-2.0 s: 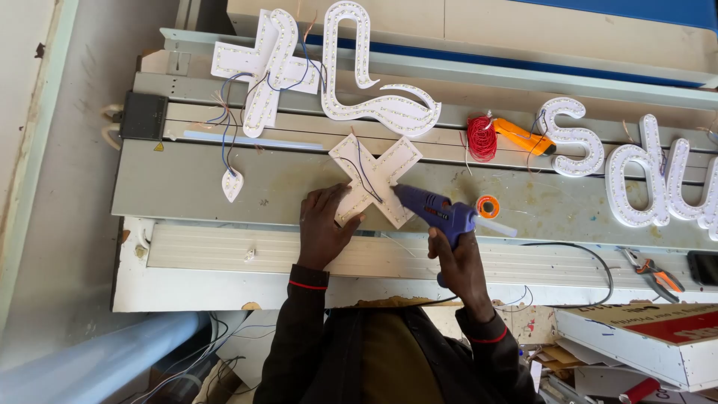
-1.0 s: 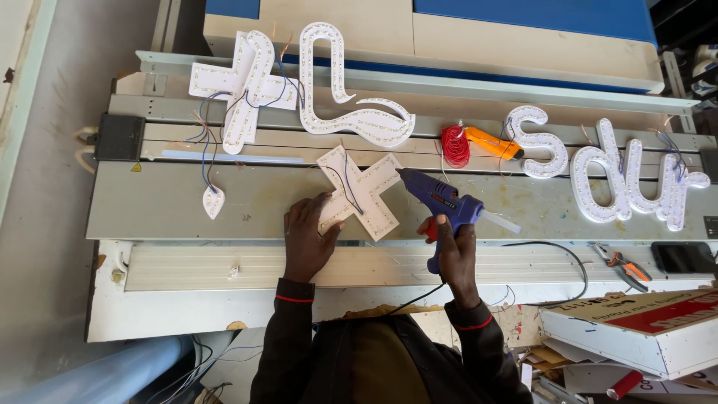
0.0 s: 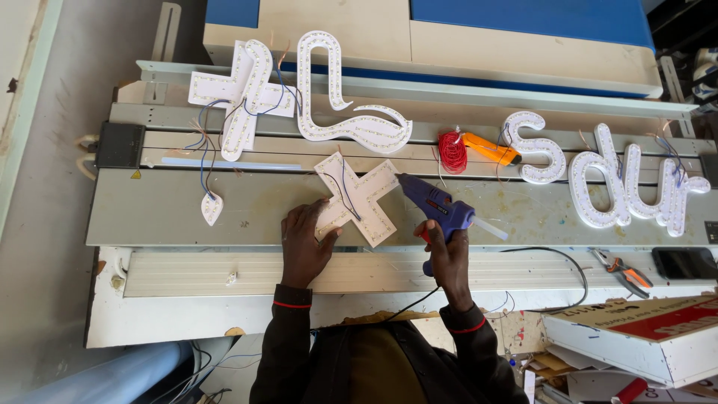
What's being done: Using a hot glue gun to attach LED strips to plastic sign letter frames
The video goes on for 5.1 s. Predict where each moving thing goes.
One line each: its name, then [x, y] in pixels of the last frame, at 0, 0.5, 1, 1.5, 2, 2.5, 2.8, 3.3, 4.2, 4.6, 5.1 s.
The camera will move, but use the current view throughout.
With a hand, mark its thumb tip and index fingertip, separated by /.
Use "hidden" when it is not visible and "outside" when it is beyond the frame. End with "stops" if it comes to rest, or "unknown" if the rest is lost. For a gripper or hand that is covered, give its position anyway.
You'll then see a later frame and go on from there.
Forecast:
blue hot glue gun: [440, 206] [438, 202] [437, 202] [431, 193] [428, 195] [416, 207] [410, 203] [402, 208] [396, 186] [386, 180] [376, 179]
right hand: [430, 217]/[419, 231] [428, 213]/[423, 234] [426, 213]/[426, 232] [422, 205]/[415, 223] [420, 208]/[417, 228] [410, 217]/[402, 239] [401, 214]/[401, 236] [394, 223]/[399, 238] [389, 198]/[383, 219] [378, 191]/[382, 210] [370, 187]/[373, 208]

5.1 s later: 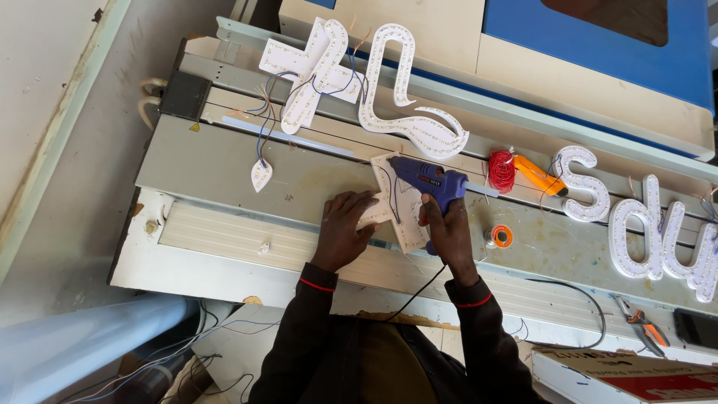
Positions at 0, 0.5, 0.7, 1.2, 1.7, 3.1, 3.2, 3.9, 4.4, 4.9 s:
blue hot glue gun: [433, 182] [428, 183] [426, 179] [431, 193] [430, 197] [425, 228] [429, 233] [448, 217] [453, 225] [409, 239]
left hand: [377, 222]/[377, 201] [378, 223]/[377, 200] [378, 222]/[377, 200] [377, 223]/[376, 200] [378, 222]/[377, 199] [363, 229]/[356, 193] [364, 229]/[357, 193] [357, 234]/[351, 199] stops
right hand: [426, 189]/[423, 209] [417, 194]/[422, 208] [413, 189]/[419, 204] [418, 205]/[427, 221] [420, 210]/[427, 225] [415, 247]/[428, 259] [421, 250]/[431, 260] [441, 228]/[430, 249] [446, 233]/[431, 254] [404, 254]/[409, 260]

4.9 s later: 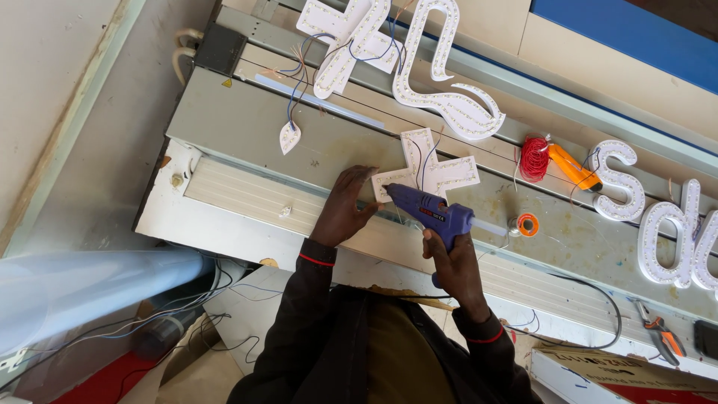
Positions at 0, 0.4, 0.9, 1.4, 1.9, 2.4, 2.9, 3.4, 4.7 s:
blue hot glue gun: [434, 214] [429, 214] [432, 205] [444, 227] [444, 222] [464, 206] [482, 233] [507, 237] [460, 216]
right hand: [428, 229]/[432, 236] [422, 231]/[430, 236] [420, 219]/[430, 227] [438, 245]/[439, 253] [435, 241]/[444, 248] [450, 222]/[451, 219] [476, 243]/[461, 247] [502, 251]/[482, 257] [444, 231]/[451, 235]

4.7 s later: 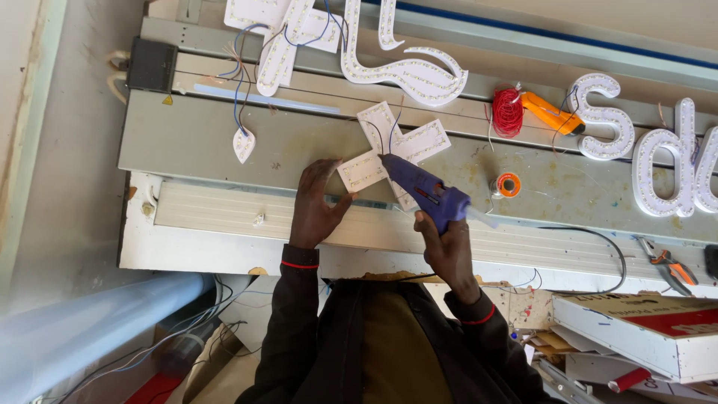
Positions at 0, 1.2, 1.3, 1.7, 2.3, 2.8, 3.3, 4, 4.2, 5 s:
blue hot glue gun: [431, 195] [598, 283] [603, 287] [631, 303] [611, 295] [588, 276] [542, 220] [470, 159] [468, 171] [459, 200]
white cross-shaped LED letter: [394, 156] [574, 192] [585, 192] [611, 213] [593, 200] stops
long white J-shaped LED letter: [283, 35] [283, 35] [283, 35] [283, 35] [283, 35] [283, 35] [283, 35] [297, 24] [298, 24] [378, 172]
left hand: [352, 194]/[340, 161] [516, 223]/[515, 201] [528, 222]/[529, 200] [572, 245]/[574, 229] [552, 231]/[548, 201] [555, 237]/[553, 204] [435, 196]/[431, 185] [299, 84]/[277, 59] [292, 85]/[272, 51] [368, 179]/[372, 153]
right hand: [417, 213]/[426, 216] [568, 295]/[579, 266] [566, 298]/[587, 274] [590, 304]/[619, 291] [577, 303]/[608, 284] [558, 298]/[592, 271] [525, 251]/[519, 212] [464, 194]/[451, 158] [466, 200]/[448, 171] [464, 221]/[439, 211]

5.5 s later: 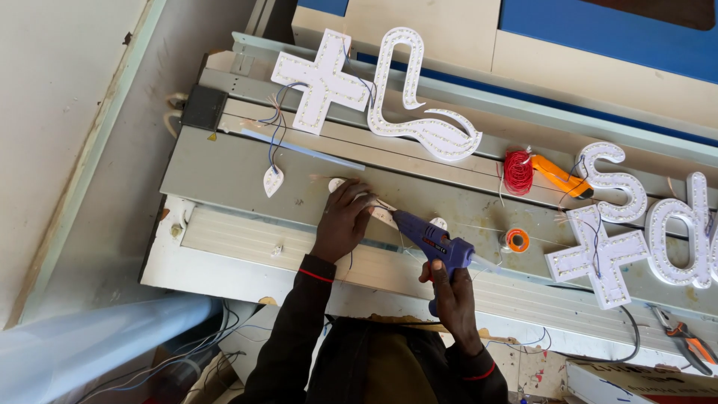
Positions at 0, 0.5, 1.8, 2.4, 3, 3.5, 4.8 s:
blue hot glue gun: [436, 242] [434, 239] [413, 238] [400, 227] [370, 214] [369, 210] [371, 204]
long white J-shaped LED letter: [387, 214] [385, 215] [367, 214] [362, 211] stops
left hand: [369, 206]/[376, 197] [370, 206]/[373, 201] [355, 205]/[356, 200] [328, 211]/[315, 188] [330, 210]/[306, 184] [332, 210]/[307, 184] [336, 208]/[309, 185]
right hand: [437, 261]/[428, 274] [430, 257]/[422, 276] [414, 255]/[410, 275] [402, 245]/[390, 254] [373, 230]/[372, 253] [372, 226]/[373, 250] [369, 220]/[374, 244]

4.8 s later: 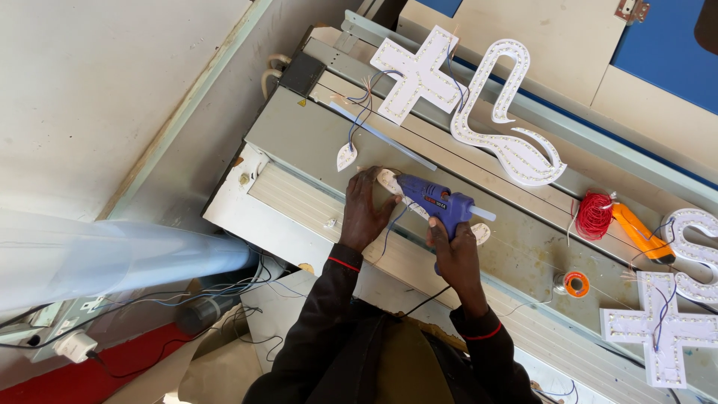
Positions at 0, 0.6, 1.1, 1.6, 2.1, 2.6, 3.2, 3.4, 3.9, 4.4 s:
blue hot glue gun: [440, 203] [481, 231] [471, 234] [468, 233] [490, 238] [496, 242] [492, 234] [496, 244] [510, 258] [508, 262]
long white J-shaped LED letter: [423, 210] [424, 203] [427, 200] [425, 198] [425, 195] [418, 188] stops
left hand: [399, 198]/[381, 169] [391, 189]/[378, 164] [406, 209]/[381, 160] [407, 199]/[379, 160] [407, 193]/[378, 159] [395, 185]/[371, 150] stops
right hand: [434, 217]/[431, 242] [480, 246]/[457, 254] [468, 251]/[458, 272] [463, 248]/[457, 269] [480, 253]/[469, 268] [494, 254]/[476, 271] [484, 250]/[475, 273] [491, 261]/[482, 278] [505, 273]/[490, 293] [499, 279]/[490, 302]

